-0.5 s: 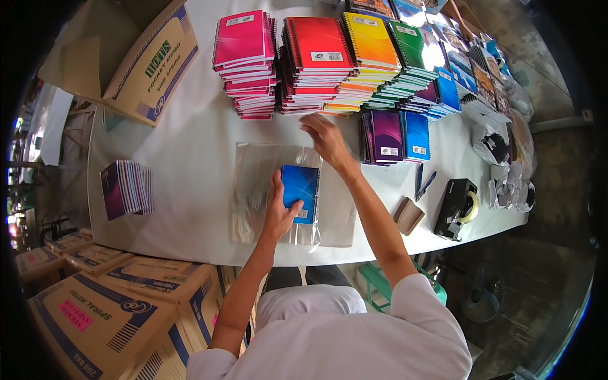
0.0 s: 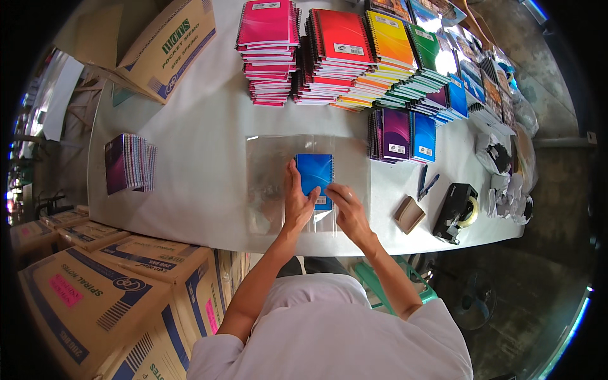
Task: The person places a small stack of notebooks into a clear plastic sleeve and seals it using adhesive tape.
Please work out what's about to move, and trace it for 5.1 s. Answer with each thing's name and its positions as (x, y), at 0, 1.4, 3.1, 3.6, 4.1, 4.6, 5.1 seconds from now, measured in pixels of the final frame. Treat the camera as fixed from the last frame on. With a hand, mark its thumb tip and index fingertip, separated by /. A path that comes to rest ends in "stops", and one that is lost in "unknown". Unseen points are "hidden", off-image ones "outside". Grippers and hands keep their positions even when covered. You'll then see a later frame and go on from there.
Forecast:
clear plastic sleeve: (296, 188) (310, 187) (302, 190) (294, 189) (305, 191) (310, 192) (320, 196)
left hand: (316, 186)/(293, 160) (294, 161)/(321, 152) (320, 157)/(355, 150) (308, 162)/(350, 145) (311, 170)/(355, 142) (315, 171)/(356, 143) (318, 176)/(355, 145)
right hand: (340, 207)/(326, 194) (308, 196)/(310, 197) (441, 226)/(443, 224) (458, 244)/(453, 243) (451, 250)/(454, 250) (366, 211)/(369, 212) (326, 188)/(341, 183)

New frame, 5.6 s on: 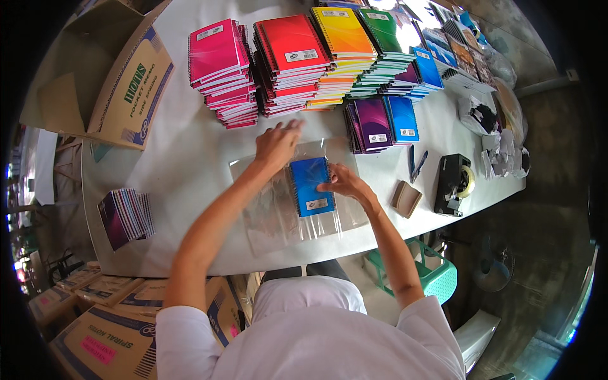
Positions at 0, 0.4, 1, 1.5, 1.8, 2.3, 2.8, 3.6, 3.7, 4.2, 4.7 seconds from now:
left hand: (296, 139)/(297, 125) (308, 196)/(293, 166) (313, 209)/(303, 167) (306, 211)/(305, 189) (306, 212)/(308, 189) (304, 209)/(318, 192) (308, 209)/(319, 190) (308, 209)/(318, 190) (309, 207)/(319, 189) (315, 197)/(326, 179) (317, 187)/(327, 175)
right hand: (316, 192)/(322, 172) (319, 202)/(333, 166) (311, 181)/(292, 174) (336, 216)/(340, 194) (329, 221)/(335, 194) (356, 175)/(345, 158) (325, 217)/(329, 194) (325, 215)/(325, 195) (324, 215)/(324, 194) (331, 194)/(334, 182) (331, 191)/(329, 177)

